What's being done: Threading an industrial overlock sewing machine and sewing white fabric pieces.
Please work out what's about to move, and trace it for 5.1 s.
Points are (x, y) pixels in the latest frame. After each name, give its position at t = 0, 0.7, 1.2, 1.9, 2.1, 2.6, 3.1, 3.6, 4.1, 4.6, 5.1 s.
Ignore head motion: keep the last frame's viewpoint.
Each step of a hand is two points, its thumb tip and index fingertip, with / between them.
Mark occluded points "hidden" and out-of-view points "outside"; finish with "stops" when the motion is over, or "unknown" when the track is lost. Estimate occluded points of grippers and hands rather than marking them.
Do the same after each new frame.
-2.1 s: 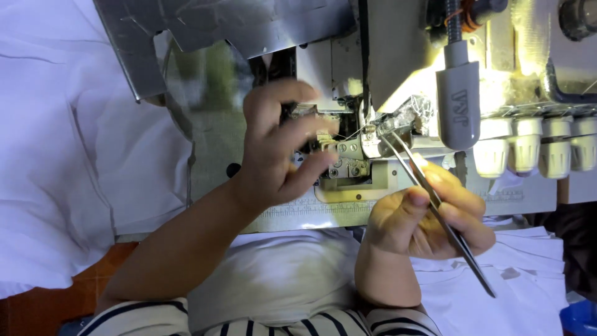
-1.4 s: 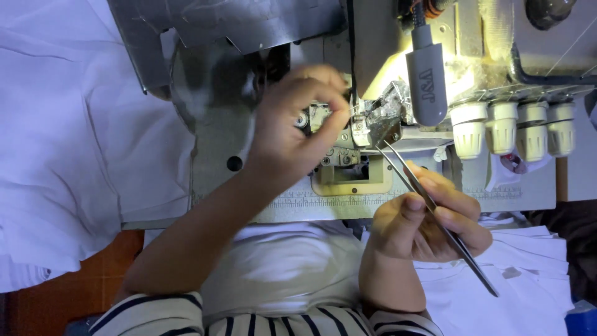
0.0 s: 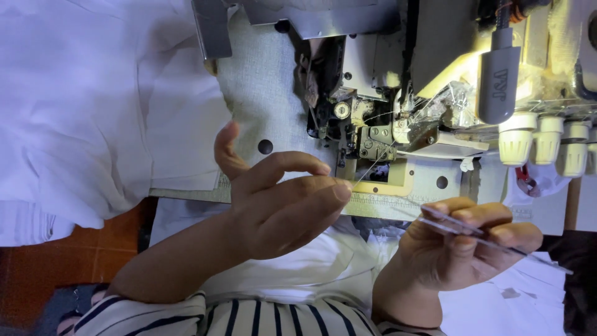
metal tweezers: (476, 235) (450, 234) (445, 185) (434, 165) (432, 165) (432, 165) (431, 167) (430, 169) (432, 173) (455, 166) (448, 166)
white sewing thread: (368, 171) (377, 167) (407, 111) (412, 104) (411, 103) (411, 103) (410, 104) (409, 107) (395, 113) (398, 109) (392, 112)
left hand: (338, 196)/(344, 195) (363, 174)/(350, 134) (392, 108)/(392, 115) (390, 106)/(401, 108) (395, 106)/(404, 105) (390, 106)/(402, 106) (389, 106)/(401, 106) (378, 110)/(397, 106) (391, 129)/(395, 131) (388, 130)/(393, 130) (385, 131)/(389, 130)
right hand: (468, 235)/(498, 235) (415, 225)/(453, 232) (440, 173)/(454, 193) (429, 156)/(440, 177) (427, 153)/(439, 173) (426, 152)/(436, 171) (425, 150)/(434, 169) (424, 150)/(433, 169) (425, 151)/(431, 170) (439, 137)/(461, 158) (422, 134)/(445, 151)

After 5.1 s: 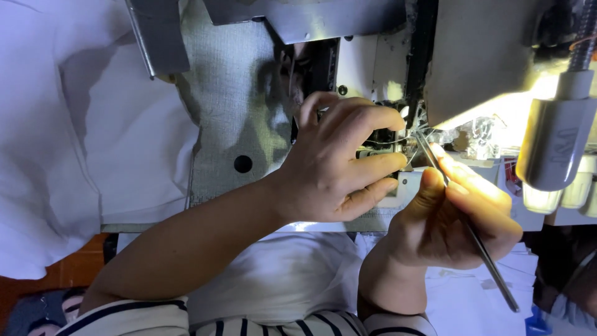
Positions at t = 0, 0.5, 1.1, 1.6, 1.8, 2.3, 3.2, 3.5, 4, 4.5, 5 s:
metal tweezers: (466, 218) (465, 257) (482, 220) (478, 233) (491, 263) outside (572, 226) (568, 250) (581, 229) (502, 216) (420, 231)
hinged metal cloth plate: (271, 13) (271, 13) (271, 13) (271, 13) (271, 13) (271, 13) (271, 13) (271, 13) (271, 13) (260, 21) (333, 108)
white sewing thread: (396, 140) (404, 141) (414, 142) (400, 147) (419, 156) hidden hidden hidden (370, 169) (373, 160) hidden
left hand: (389, 167)/(393, 165) (387, 140)/(419, 132) (389, 142)/(402, 147) (375, 132)/(380, 140) (374, 173)/(369, 150) (318, 89)/(338, 66) (388, 140)/(383, 113) (369, 184)/(362, 178) (317, 180)/(316, 180) (244, 35)/(197, 19) (262, 93)/(273, 77)
right hand: (436, 176)/(461, 196) (446, 235)/(470, 257) (469, 192)/(489, 214) (463, 213)/(487, 234) (479, 250)/(502, 265) (593, 286)/outside (585, 221)/(590, 232) (580, 250)/(588, 258) (596, 237)/outside (515, 219)/(517, 220) (399, 202)/(403, 203)

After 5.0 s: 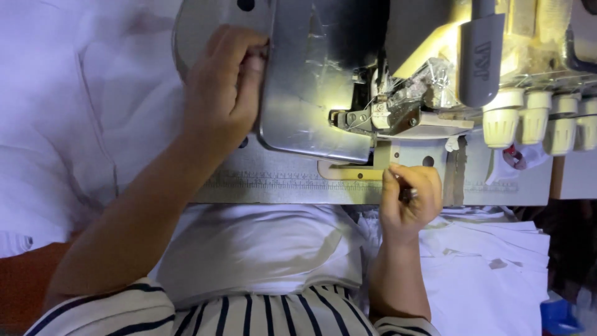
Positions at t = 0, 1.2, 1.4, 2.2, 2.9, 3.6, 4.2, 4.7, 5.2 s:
metal tweezers: (410, 194) (399, 209) (409, 218) (432, 178) (417, 153) (418, 156) (386, 205) (439, 208) (393, 217)
hinged metal cloth plate: (317, 75) (335, 40) (335, 40) (335, 40) (335, 40) (300, 77) (328, 71) (337, 33) (337, 33)
left hand: (254, 63)/(263, 48) (380, 149)/(352, 128) (364, 127)/(357, 138) (345, 117)/(345, 85) (375, 170)/(385, 165) (340, 169)/(372, 168) (274, 55)/outside (364, 123)/(352, 128) (369, 130)/(360, 134)
right hand: (390, 169)/(393, 169) (391, 178)/(390, 180) (395, 186)/(394, 192) (434, 175)/(458, 191) (432, 154)/(448, 159) (434, 157)/(443, 162) (396, 205)/(407, 201) (450, 214)/(463, 217) (395, 219)/(408, 221)

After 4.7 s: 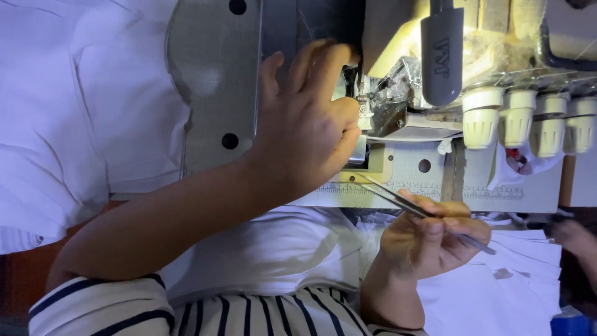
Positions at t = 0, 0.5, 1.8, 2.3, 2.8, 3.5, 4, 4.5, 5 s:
metal tweezers: (424, 214) (372, 222) (404, 165) (341, 196) (450, 223) (383, 185) (379, 195) (383, 190) (377, 191)
hinged metal cloth plate: (308, 33) (308, 33) (308, 33) (308, 33) (308, 33) (310, 84) (290, 124) stops
left hand: (342, 124)/(328, 130) (348, 132)/(337, 136) (306, 103)/(319, 82) (339, 126)/(332, 94) (224, 33)/outside (279, 65)/(255, 2) (312, 76)/(331, 69) (324, 74)/(344, 71) (316, 71)/(335, 77)
right hand: (434, 220)/(449, 224) (374, 225)/(387, 226) (419, 167)/(435, 177) (357, 203)/(369, 202) (444, 219)/(438, 200) (380, 156)/(390, 145) (379, 171)/(382, 167) stops

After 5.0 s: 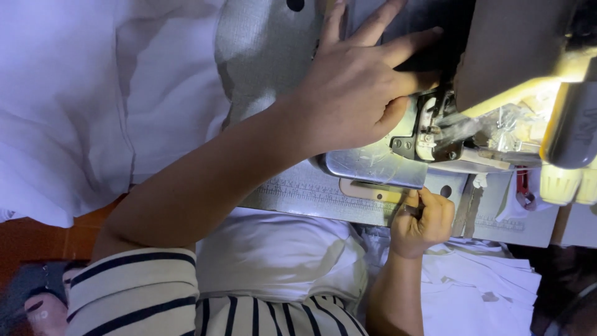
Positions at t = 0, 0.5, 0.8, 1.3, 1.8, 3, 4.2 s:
metal tweezers: (410, 211) (440, 206) (424, 213) (525, 244) (463, 59) hidden hidden
white fabric garment piece: (112, 93) (112, 93) (112, 93) (112, 93) (112, 93) (112, 93) (90, 70)
left hand: (402, 90)/(414, 99) (408, 95)/(432, 85) (407, 96)/(427, 90) (371, 74)/(407, 36) (385, 66)/(396, 1) (358, 38)/(368, 4) outside
right hand: (418, 191)/(420, 190) (434, 214)/(435, 195) (422, 230)/(418, 208) (510, 236)/(562, 279) (479, 39)/(472, 60) outside unknown

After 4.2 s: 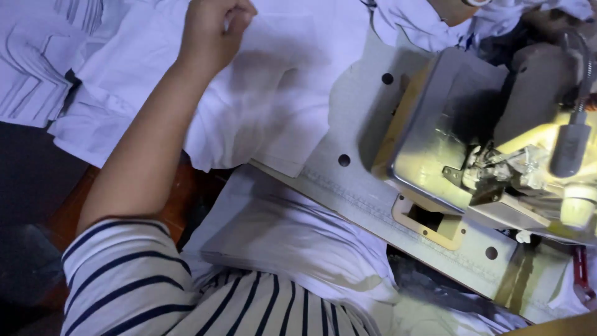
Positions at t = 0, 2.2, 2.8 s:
white fabric garment piece: (252, 84) (240, 53) (293, 150)

